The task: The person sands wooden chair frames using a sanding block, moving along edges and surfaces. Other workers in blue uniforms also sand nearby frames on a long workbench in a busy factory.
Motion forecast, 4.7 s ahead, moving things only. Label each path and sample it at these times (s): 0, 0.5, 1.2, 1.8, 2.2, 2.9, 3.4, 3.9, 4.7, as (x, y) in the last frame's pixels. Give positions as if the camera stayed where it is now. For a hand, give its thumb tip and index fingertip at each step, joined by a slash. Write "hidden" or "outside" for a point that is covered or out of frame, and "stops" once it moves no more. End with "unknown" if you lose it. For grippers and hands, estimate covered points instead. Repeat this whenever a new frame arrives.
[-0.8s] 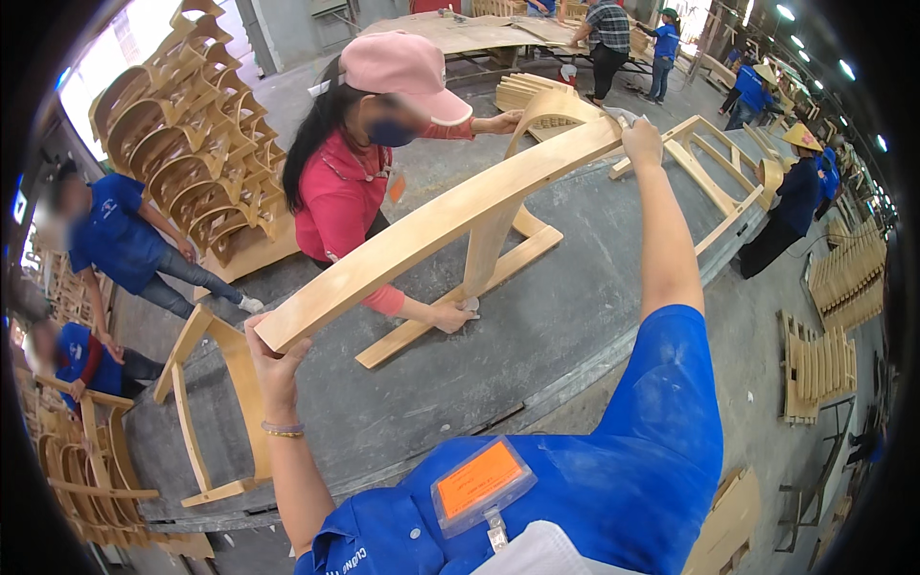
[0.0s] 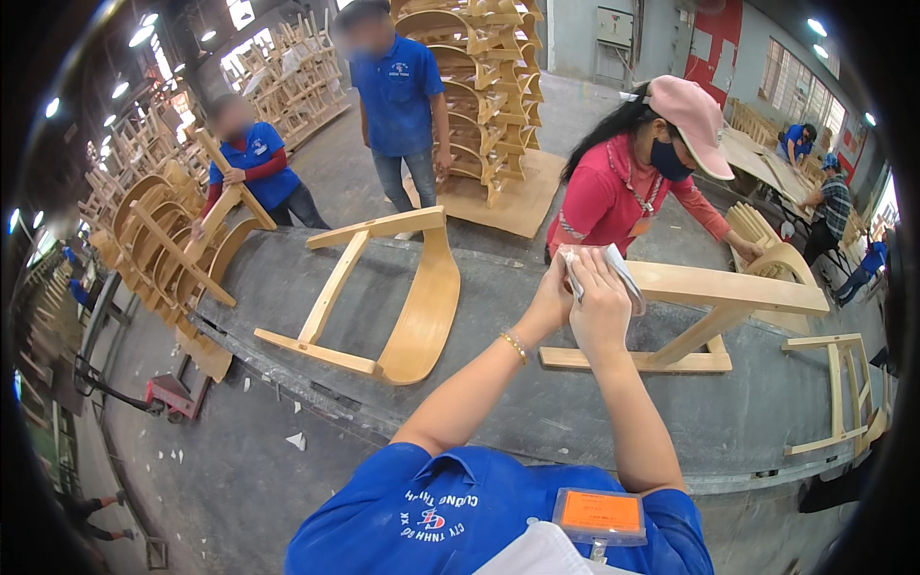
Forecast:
wooden chair frame with curved backrest: (700, 332) (696, 333) (703, 332) (697, 324) (663, 343) (696, 311) (715, 337) (728, 341) (737, 328)
grey-white sandpaper block: (609, 273) (747, 271) (809, 281) (627, 252) (671, 249) (649, 249) (772, 265) (821, 286) (662, 280)
left hand: (598, 287)/(582, 257) (606, 297)/(586, 259) (609, 290)/(585, 253) (625, 284)/(601, 247) (631, 283)/(603, 243) (632, 280)/(608, 249) (620, 290)/(596, 251) (617, 293)/(590, 252) (616, 280)/(607, 253)
right hand: (585, 287)/(577, 257) (751, 282)/(743, 262) (803, 276)/(804, 270) (635, 257)/(623, 237) (666, 254)/(662, 236) (648, 266)/(635, 237) (770, 264)/(766, 251) (814, 280)/(815, 274) (650, 295)/(638, 271)

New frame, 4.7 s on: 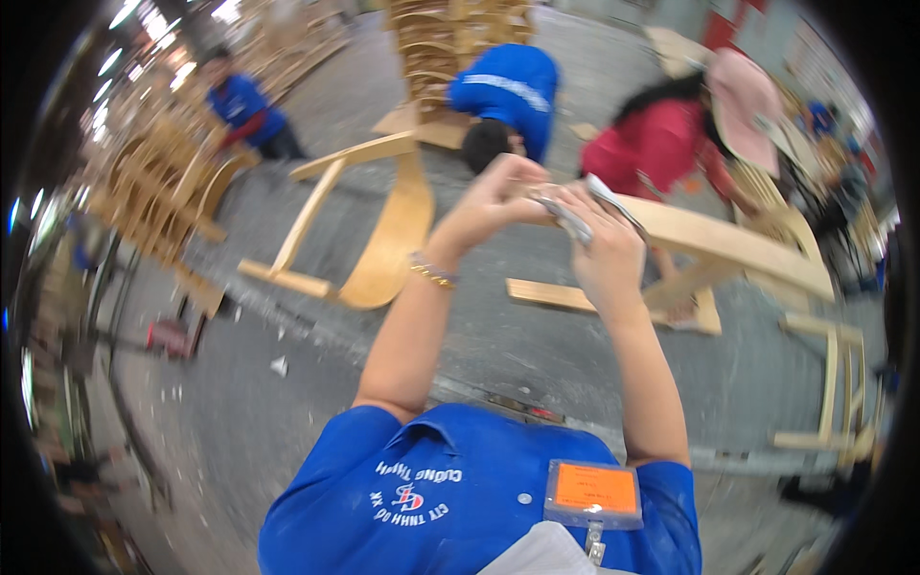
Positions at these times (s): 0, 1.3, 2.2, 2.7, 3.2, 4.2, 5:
wooden chair frame with curved backrest: (693, 279) (684, 287) (638, 326) (622, 317) (633, 303) (631, 301) (638, 308)
grey-white sandpaper block: (597, 208) (717, 292) (678, 298) (648, 283) (757, 354) (629, 394) (498, 348)
left hand: (541, 204)/(537, 175) (526, 221)/(542, 196) (537, 240)/(536, 214) (504, 394)/(517, 384) (499, 367)/(512, 361) (504, 371)/(511, 357) (451, 388)/(451, 366)
right hand: (583, 224)/(565, 195) (711, 280)/(706, 264) (667, 289)/(660, 286) (644, 277)/(634, 279) (750, 362)/(755, 354) (603, 405)/(605, 380) (487, 370)/(477, 348)

